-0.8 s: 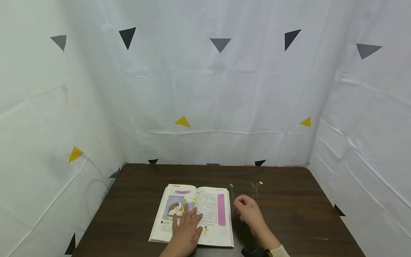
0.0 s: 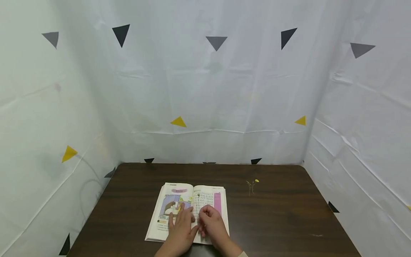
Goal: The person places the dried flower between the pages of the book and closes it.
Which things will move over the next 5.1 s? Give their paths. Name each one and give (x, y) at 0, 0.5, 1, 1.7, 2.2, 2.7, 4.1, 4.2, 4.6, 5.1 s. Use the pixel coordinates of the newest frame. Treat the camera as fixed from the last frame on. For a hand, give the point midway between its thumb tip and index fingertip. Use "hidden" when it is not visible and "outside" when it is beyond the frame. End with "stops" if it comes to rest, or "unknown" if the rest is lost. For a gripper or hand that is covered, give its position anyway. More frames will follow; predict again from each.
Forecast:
left hand: (199, 220) (195, 216) (196, 213) (198, 214) (202, 216) (203, 219) (203, 221) (203, 221) (203, 222) (195, 212)
right hand: (201, 211) (199, 211) (199, 211) (198, 210) (202, 209) (216, 223) (221, 223) (219, 218) (208, 222) (199, 230)

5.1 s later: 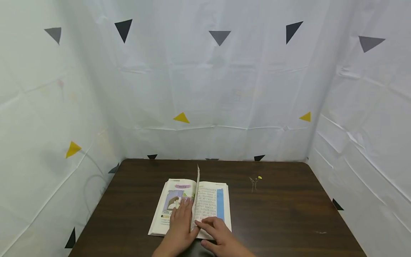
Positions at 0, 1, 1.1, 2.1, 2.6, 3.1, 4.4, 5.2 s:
left hand: (198, 208) (173, 207) (174, 208) (210, 220) stops
right hand: (202, 227) (214, 224) (214, 224) (215, 223) (217, 221) (245, 202) (249, 191) (253, 196)

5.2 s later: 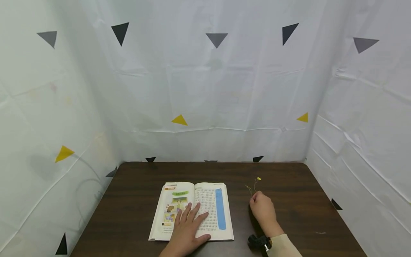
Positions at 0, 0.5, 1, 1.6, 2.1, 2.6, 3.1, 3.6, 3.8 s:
thin dried sprig with buds: (249, 189) (244, 193) (242, 191) (240, 193) (240, 194) (239, 195) (228, 194) (212, 192) (202, 191)
right hand: (253, 197) (251, 198) (247, 193) (245, 195) (247, 197) (243, 198) (233, 198) (218, 199) (207, 196)

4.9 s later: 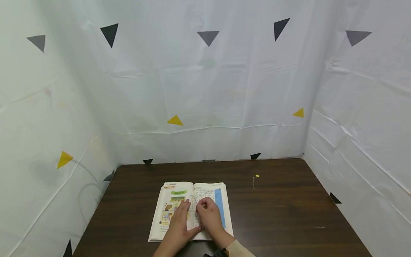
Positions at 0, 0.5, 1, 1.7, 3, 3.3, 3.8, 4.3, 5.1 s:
right hand: (200, 202) (198, 203) (199, 200) (209, 211) (225, 222) (223, 222) (223, 216) (225, 205) (208, 218)

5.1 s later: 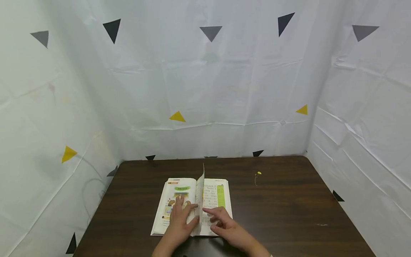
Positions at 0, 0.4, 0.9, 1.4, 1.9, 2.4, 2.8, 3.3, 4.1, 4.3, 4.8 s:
dried flower with yellow bloom: (256, 178) (256, 178) (256, 178) (256, 178) (256, 178) (256, 178) (255, 178) (254, 182) (255, 186) (250, 187) (252, 185)
left hand: (200, 208) (185, 194) (205, 202) (205, 206) stops
right hand: (210, 215) (197, 228) (197, 232) (202, 228) (238, 203) (251, 188) (251, 187) (252, 190) (256, 191) (257, 192) (257, 195)

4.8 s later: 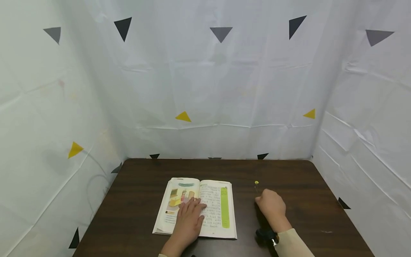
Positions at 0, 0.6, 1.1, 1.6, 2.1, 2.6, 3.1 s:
dried flower with yellow bloom: (256, 188) (247, 189) (221, 195) (206, 196) (204, 197) (198, 203) (198, 203)
left hand: (207, 208) (207, 208) (206, 206) (200, 202) (190, 203) (172, 213) (170, 209)
right hand: (260, 198) (247, 197) (222, 204) (206, 205) (206, 207) (201, 208) (204, 205)

